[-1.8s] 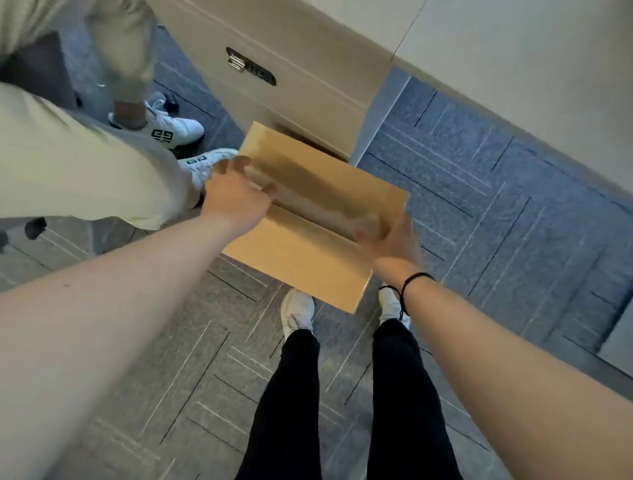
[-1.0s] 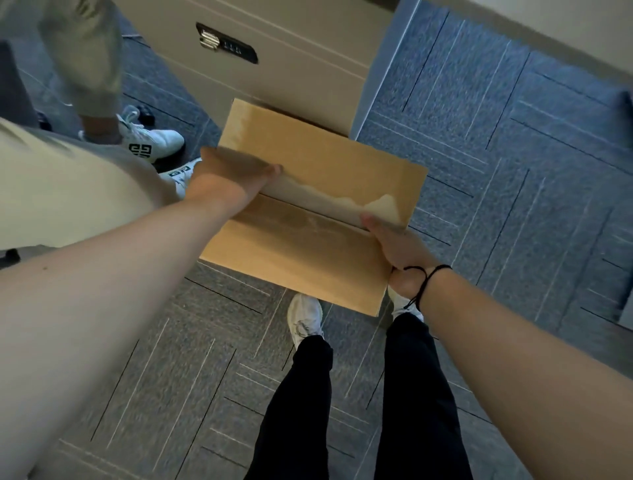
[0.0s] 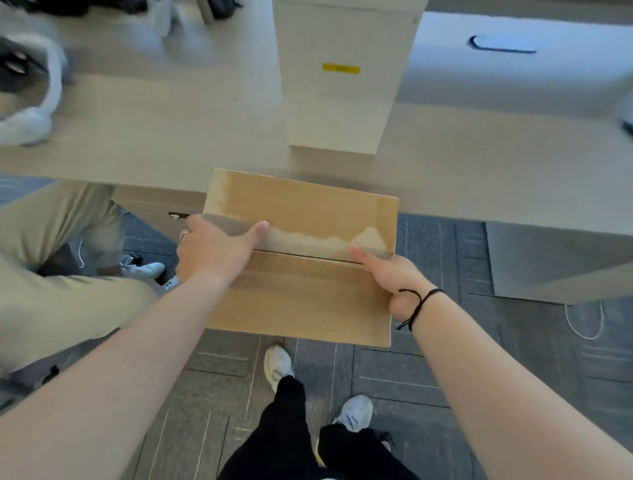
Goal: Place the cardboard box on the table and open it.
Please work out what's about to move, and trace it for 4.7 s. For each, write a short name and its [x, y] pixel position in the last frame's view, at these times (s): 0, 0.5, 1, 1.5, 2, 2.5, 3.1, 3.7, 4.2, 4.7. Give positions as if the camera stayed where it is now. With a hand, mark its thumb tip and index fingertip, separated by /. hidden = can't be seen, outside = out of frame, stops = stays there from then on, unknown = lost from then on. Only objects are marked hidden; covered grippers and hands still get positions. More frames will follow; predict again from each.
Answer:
brown cardboard box: [302, 257] [484, 200] [589, 114] [619, 61] [601, 68] [621, 49] outside [622, 66] [607, 75] [632, 42]
left hand: [266, 219]/[199, 219] [440, 146]/[346, 145] [549, 75]/[466, 87] [566, 41]/[495, 57] [560, 44]/[494, 66] [558, 27]/[512, 34] [601, 4]/[589, 35] [622, 91]/[574, 85] [609, 89]/[573, 106] [608, 89]/[578, 88]
right hand: [346, 239]/[356, 252] [536, 185]/[528, 216] outside/[629, 139] outside/[630, 92] [627, 56]/[613, 89] outside outside outside/[615, 99] [612, 87]/[584, 92] outside

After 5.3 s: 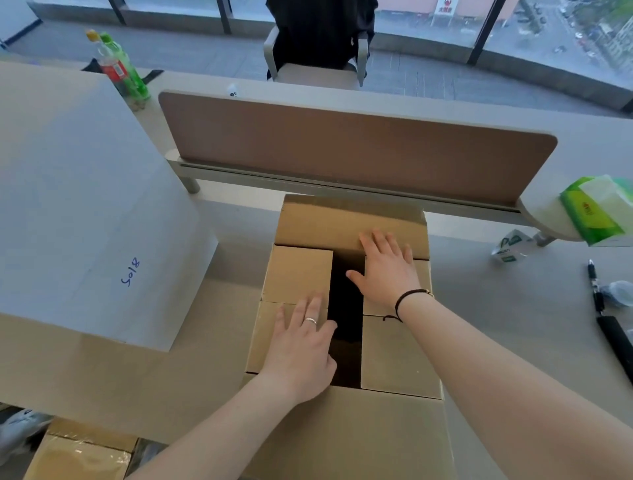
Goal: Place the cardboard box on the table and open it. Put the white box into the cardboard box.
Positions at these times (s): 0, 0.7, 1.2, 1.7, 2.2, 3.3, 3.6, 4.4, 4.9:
brown cardboard box: [346, 325] [344, 319] [344, 317] [342, 316] [342, 319] [329, 280] stops
white box with blue-edged label: [59, 188] [59, 188] [59, 188] [59, 188] [59, 188] [59, 188] [59, 188] [89, 189] [100, 190]
left hand: [329, 348]/[334, 320] [325, 305]/[329, 280] [273, 298]/[271, 267] [271, 309]/[271, 266] [269, 314]/[275, 268] [102, 166]/[55, 84] outside outside outside
right hand: [349, 270]/[361, 231] [356, 313]/[360, 306] [427, 293]/[426, 285] [423, 298]/[443, 265] [420, 306]/[437, 274] [116, 166]/[147, 100] outside/[31, 36] [54, 85]/[89, 104] [56, 64]/[104, 122]

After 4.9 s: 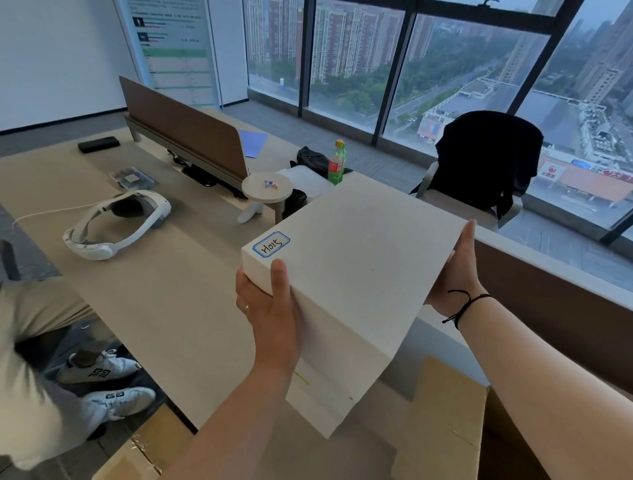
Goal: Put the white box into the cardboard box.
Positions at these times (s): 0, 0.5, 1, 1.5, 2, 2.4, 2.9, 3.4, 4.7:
white box with blue-edged label: [356, 272] [364, 282] [463, 309] [580, 402] [597, 455] [574, 457] outside outside outside
left hand: [278, 265]/[248, 258] [302, 278]/[266, 266] [460, 271]/[414, 253] [595, 372]/[543, 352] [599, 404]/[616, 411] [559, 393]/[632, 442] [556, 400]/[582, 421] [556, 411]/[580, 428] [528, 450]/[547, 455]
right hand: [470, 218]/[416, 239] [480, 235]/[446, 253] outside/[599, 321] outside outside outside outside outside outside

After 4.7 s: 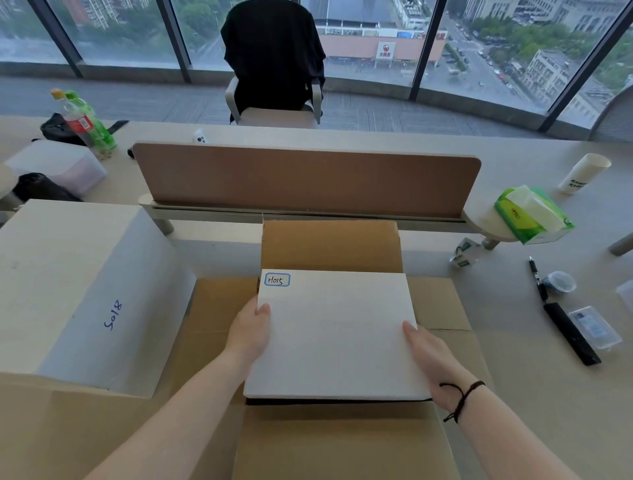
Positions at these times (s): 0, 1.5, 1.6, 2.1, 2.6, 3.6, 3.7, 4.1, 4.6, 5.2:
brown cardboard box: [336, 356] [331, 343] [331, 343] [329, 343] [335, 340] [344, 339] [343, 337] [336, 337] [336, 340] [332, 364]
left hand: [263, 307]/[281, 301] [221, 310]/[185, 308] [223, 306]/[194, 308] [273, 281]/[252, 267] [328, 347]/[311, 316] [342, 336]/[319, 311] [334, 334]/[318, 311] [278, 344]/[296, 327] [263, 359]/[280, 333] outside/[337, 418]
right hand: [407, 324]/[393, 329] [383, 339]/[389, 320] [384, 338]/[397, 311] [373, 343]/[387, 308] [390, 334]/[389, 311] [385, 308]/[385, 304] [368, 332]/[367, 315] [369, 346]/[358, 321] [380, 361]/[370, 331] outside/[332, 419]

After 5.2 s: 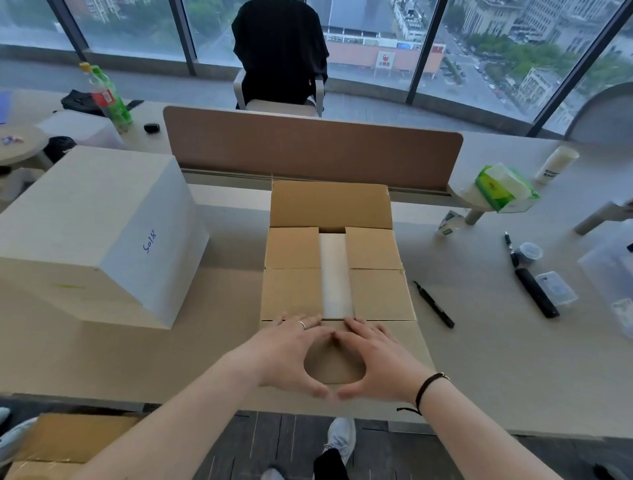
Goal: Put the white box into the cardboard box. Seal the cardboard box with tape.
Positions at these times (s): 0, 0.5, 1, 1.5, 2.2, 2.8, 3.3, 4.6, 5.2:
left hand: [331, 394]/[337, 322] [309, 292]/[309, 287] [303, 268]/[279, 239] [302, 233]/[264, 224] [287, 208]/[294, 221] [297, 256]/[295, 238] [300, 256]/[295, 239] [389, 229]/[389, 226] [461, 196]/[450, 193]
right hand: [333, 393]/[332, 327] [376, 298]/[366, 288] [354, 282]/[358, 252] [352, 271]/[351, 249] [351, 270]/[353, 248] [349, 263]/[345, 252] [350, 269]/[352, 246] [402, 226]/[409, 221] [468, 209]/[472, 212]

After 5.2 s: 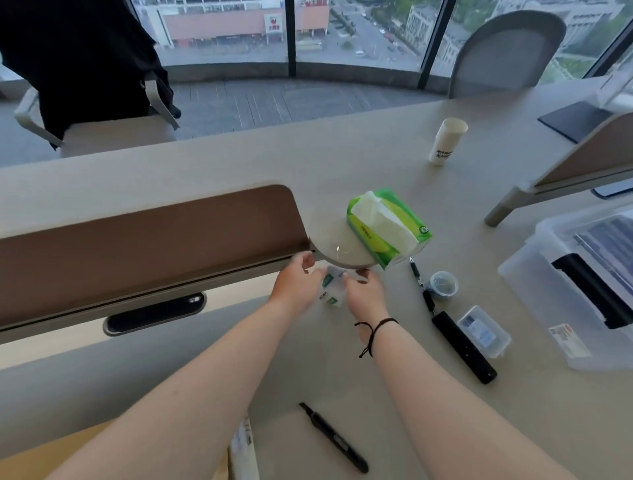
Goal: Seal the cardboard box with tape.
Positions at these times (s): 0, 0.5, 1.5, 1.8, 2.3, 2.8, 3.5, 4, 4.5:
squashed roll of clear tape: [333, 286] [324, 299] [341, 287] [336, 284] [305, 359] outside outside outside outside
left hand: [324, 265]/[312, 254] [334, 263]/[333, 267] [342, 251]/[340, 252] [347, 221]/[343, 229] [264, 267]/[252, 262] outside outside outside outside
right hand: [343, 273]/[352, 268] [334, 284]/[333, 289] [340, 261]/[335, 262] [335, 248]/[330, 258] [277, 316]/[278, 328] [29, 476]/outside outside outside outside

